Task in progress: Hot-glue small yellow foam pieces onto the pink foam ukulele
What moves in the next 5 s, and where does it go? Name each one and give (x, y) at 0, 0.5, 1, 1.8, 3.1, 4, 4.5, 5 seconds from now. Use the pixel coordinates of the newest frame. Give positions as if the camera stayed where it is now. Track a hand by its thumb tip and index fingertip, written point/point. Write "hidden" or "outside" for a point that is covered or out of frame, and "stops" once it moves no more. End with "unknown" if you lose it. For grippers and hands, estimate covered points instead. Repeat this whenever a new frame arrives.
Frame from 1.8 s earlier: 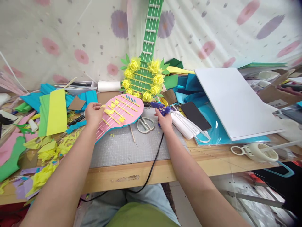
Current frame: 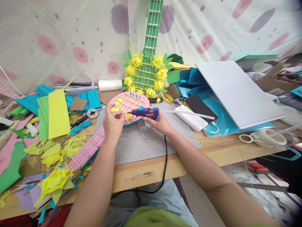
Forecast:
blue hot glue gun: (147, 113) (148, 112) (148, 112) (147, 113) (167, 104) (149, 112) stops
small yellow foam strip: (123, 112) (124, 112) (125, 113) (124, 112) (113, 110) (122, 112) stops
left hand: (125, 113)/(116, 106) (126, 114)/(118, 105) (125, 116)/(118, 105) (124, 115)/(117, 105) (117, 111)/(108, 106) (124, 113)/(116, 106) stops
right hand: (143, 118)/(141, 115) (143, 118)/(142, 115) (143, 117)/(143, 116) (143, 118)/(142, 116) (162, 105)/(165, 109) (144, 117)/(144, 115) stops

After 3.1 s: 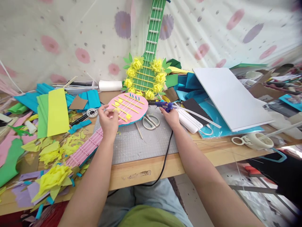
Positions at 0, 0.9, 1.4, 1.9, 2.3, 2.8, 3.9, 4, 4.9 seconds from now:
blue hot glue gun: (165, 106) (147, 113) (147, 113) (147, 113) (147, 113) (147, 112) (164, 108) stops
small yellow foam strip: (113, 110) (121, 112) (122, 112) (123, 112) (122, 112) (124, 112) (128, 111) (129, 111) (133, 111)
left hand: (116, 111)/(108, 106) (124, 113)/(116, 106) (124, 114)/(117, 106) (125, 114)/(118, 106) (124, 113)/(117, 106) (125, 114)/(118, 107) (127, 114)/(130, 97) (128, 115)/(131, 97) (132, 114)/(133, 94)
right hand: (160, 107)/(163, 111) (143, 118)/(142, 116) (142, 118)/(142, 116) (142, 117)/(142, 115) (142, 118)/(141, 117) (142, 117)/(142, 116) (162, 118)/(169, 119) (159, 120)/(167, 121) (134, 113)/(136, 108)

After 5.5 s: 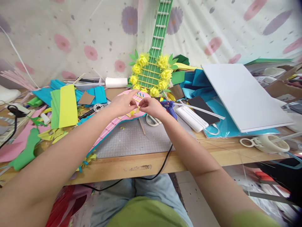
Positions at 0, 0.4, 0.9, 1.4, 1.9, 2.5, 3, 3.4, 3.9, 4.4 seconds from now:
small yellow foam strip: (138, 108) (139, 109) (135, 110) (134, 110) (135, 110) (134, 110) (129, 108) stops
left hand: (134, 106)/(139, 93) (135, 112)/(137, 112) (133, 112)/(133, 113) (133, 112)/(133, 114) (133, 112)/(132, 115) (133, 112)/(133, 114) (125, 106)/(126, 105) (124, 106)/(125, 106) (125, 107)/(127, 103) (131, 103)/(133, 107)
right hand: (141, 110)/(140, 107) (143, 109)/(142, 108) (138, 111)/(137, 110) (137, 111)/(136, 110) (137, 111)/(137, 110) (137, 113)/(136, 108) (137, 114)/(132, 109) (137, 115)/(133, 109) (139, 118)/(139, 109) (138, 118)/(139, 110)

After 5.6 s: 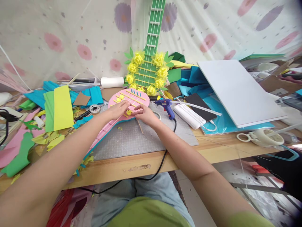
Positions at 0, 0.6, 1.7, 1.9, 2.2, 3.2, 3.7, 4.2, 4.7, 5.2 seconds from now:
blue hot glue gun: (165, 103) (165, 103) (165, 103) (165, 104) (164, 104) (164, 99) (147, 108) (144, 111) stops
left hand: (129, 103)/(132, 108) (128, 102)/(130, 107) (118, 107)/(121, 109) (118, 108)/(120, 108) (118, 108)/(118, 107) (122, 107)/(118, 104) (121, 109)/(118, 108) (122, 110)/(120, 109) stops
right hand: (136, 118)/(135, 111) (137, 117)/(136, 110) (165, 113)/(170, 111) (161, 110)/(167, 107) (161, 109)/(166, 107) (159, 102)/(159, 107) (142, 113)/(145, 116) (139, 116)/(140, 113) stops

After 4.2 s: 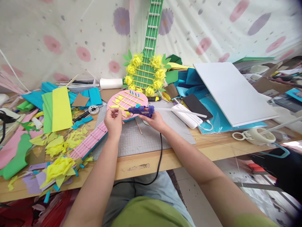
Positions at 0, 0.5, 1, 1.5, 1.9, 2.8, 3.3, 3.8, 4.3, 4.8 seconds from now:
blue hot glue gun: (143, 111) (143, 111) (143, 111) (145, 109) (166, 100) (162, 104) stops
left hand: (121, 110)/(119, 110) (120, 111)/(118, 110) (121, 111)/(120, 111) (123, 112)/(121, 111) (119, 110)/(116, 110) (122, 117)/(121, 115) (121, 117)/(121, 115) (122, 116)/(123, 115) (123, 116)/(124, 115) (125, 116)/(125, 115)
right hand: (138, 116)/(139, 113) (138, 116)/(139, 113) (139, 116)/(139, 113) (140, 114)/(141, 112) (161, 103)/(162, 107) (159, 108)/(163, 108) stops

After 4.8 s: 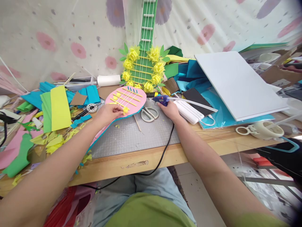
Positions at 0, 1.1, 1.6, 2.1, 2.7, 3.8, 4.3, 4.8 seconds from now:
left hand: (123, 113)/(122, 112) (125, 114)/(120, 106) (121, 112)/(122, 103) (119, 112)/(121, 104) (119, 112)/(121, 101) (126, 112)/(134, 102) (130, 112)/(139, 104) (109, 98)/(110, 99)

